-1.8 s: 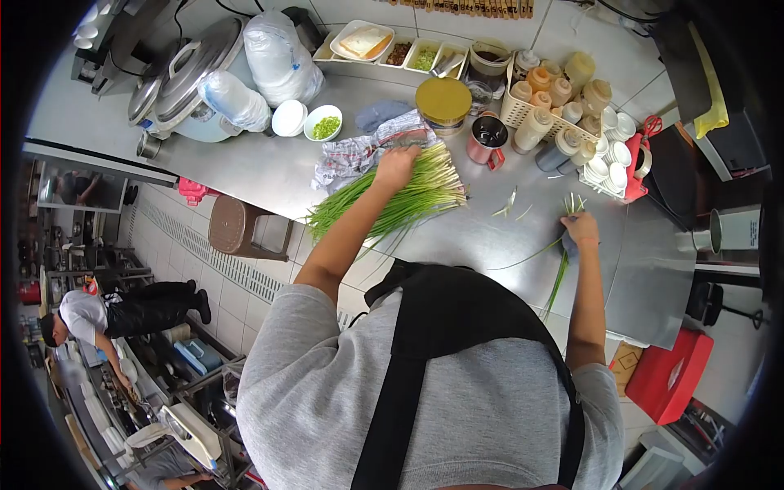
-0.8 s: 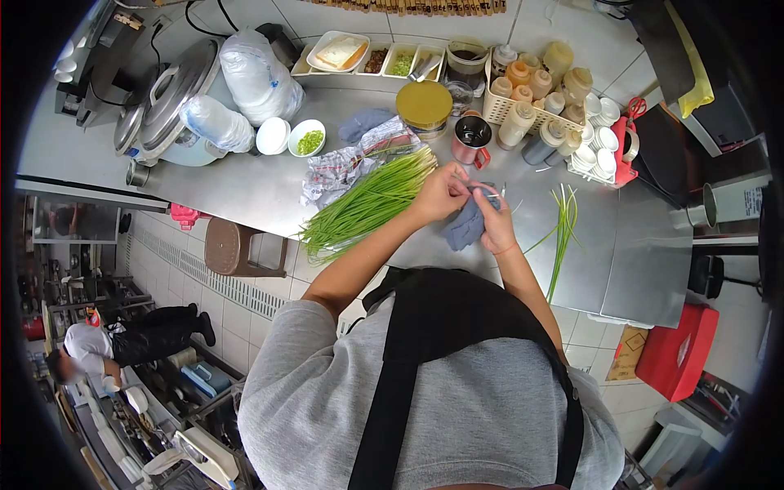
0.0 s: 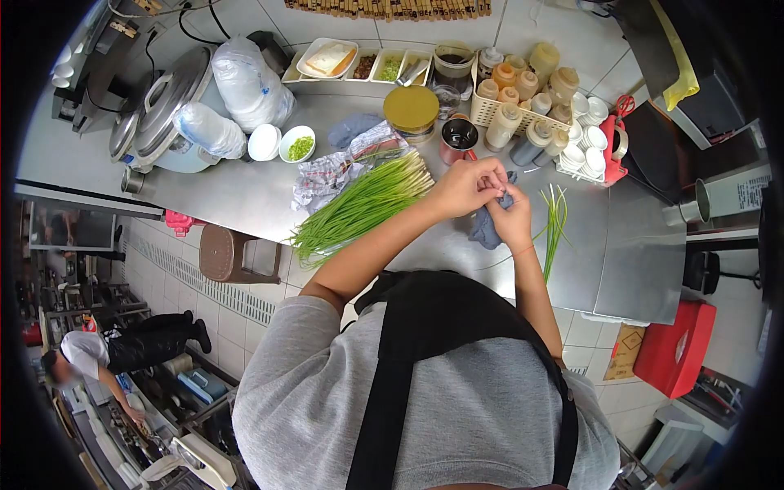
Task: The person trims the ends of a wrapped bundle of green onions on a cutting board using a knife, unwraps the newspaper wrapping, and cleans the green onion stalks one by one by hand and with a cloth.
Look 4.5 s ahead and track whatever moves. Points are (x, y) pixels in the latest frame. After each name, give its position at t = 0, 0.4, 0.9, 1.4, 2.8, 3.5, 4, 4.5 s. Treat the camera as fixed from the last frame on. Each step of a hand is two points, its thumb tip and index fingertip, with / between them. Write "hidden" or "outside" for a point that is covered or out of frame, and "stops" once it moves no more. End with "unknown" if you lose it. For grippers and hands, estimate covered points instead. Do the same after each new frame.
blue-grey cloth: (488, 224) (530, 241) (515, 233) (580, 233) (512, 203) (482, 212) (484, 215) (513, 241)
green onion stalk: (448, 218) (499, 157) (506, 212) (547, 246) hidden hidden hidden hidden
green onion stalks: hidden hidden hidden hidden (434, 207) (444, 210) (465, 205) (440, 147)
left hand: (499, 197)/(501, 178) (449, 100)/(431, 76) (470, 148)/(461, 134) (396, 169)/(391, 155) (447, 195)/(448, 172) (464, 196)/(461, 178) (470, 192)/(467, 171) (426, 114)/(418, 92)
right hand: (485, 195)/(490, 186) (526, 212)/(536, 208) (504, 198)/(504, 200) (562, 198)/(590, 208) (528, 168)/(524, 170) (484, 181)/(485, 179) (492, 184)/(489, 185) (500, 216)/(503, 215)

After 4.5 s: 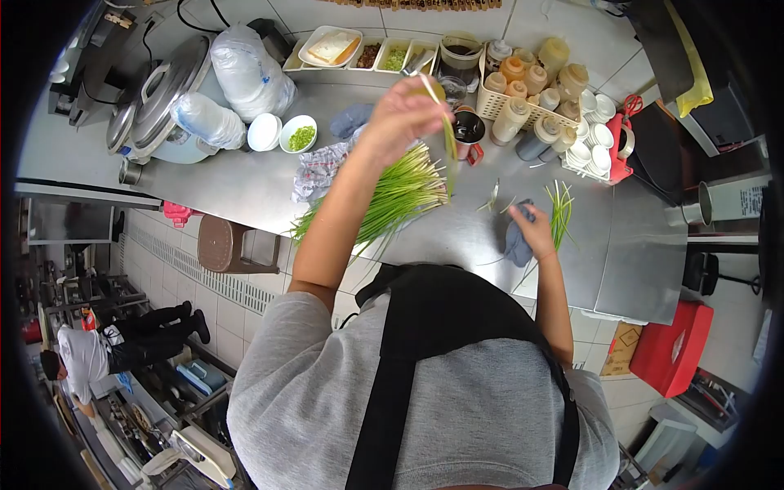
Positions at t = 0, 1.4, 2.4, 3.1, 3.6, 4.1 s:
blue-grey cloth: (518, 238) (473, 215) (482, 214) (490, 215) (509, 244) (513, 244)
green onion stalks: (450, 142) (451, 196) (447, 205) (467, 200) (502, 183) (528, 238)
left hand: (437, 107)/(428, 84) (467, 185)/(468, 159) (471, 185)/(468, 170) (489, 187)/(486, 161) (496, 123)/(487, 95) (516, 176)/(510, 155)
right hand: (506, 212)/(508, 211) (479, 179)/(480, 172) (481, 185)/(476, 178) (495, 186)/(491, 180) (499, 226)/(511, 217) (520, 214)/(512, 213)

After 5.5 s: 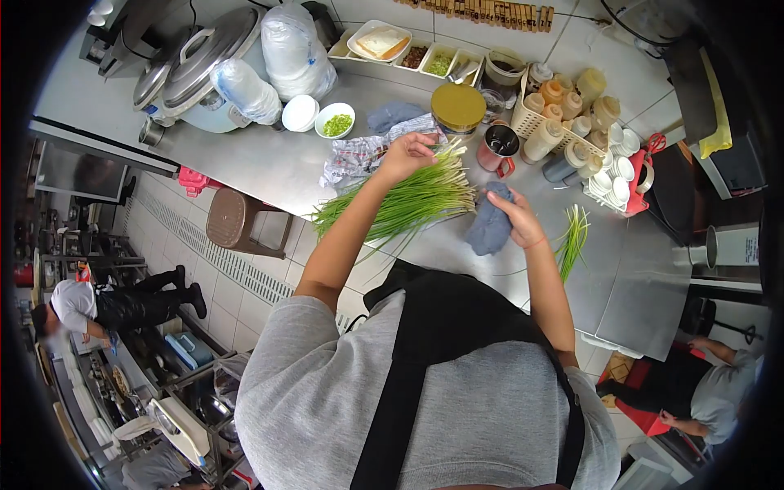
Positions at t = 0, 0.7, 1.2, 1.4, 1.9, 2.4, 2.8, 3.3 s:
blue-grey cloth: (490, 223) (456, 205) (518, 201) (490, 219) (513, 216) (520, 230) (541, 257) (538, 257)
green onion stalk: (404, 168) (432, 183) (425, 192) (448, 188) (456, 195) (501, 207) (552, 170) (536, 239)
left hand: (435, 162)/(432, 147) (452, 172)/(457, 122) (448, 185)/(461, 135) (467, 186)/(475, 132) (479, 194)/(491, 142) (539, 205)/(561, 174) (528, 110)/(517, 75) (513, 179)/(507, 155)
right hand: (489, 195)/(486, 192) (465, 173)/(464, 164) (534, 171)/(527, 168) (502, 186)/(497, 182) (527, 185)/(523, 183) (520, 201)/(527, 195) (543, 228)/(555, 227) (536, 230)/(536, 223)

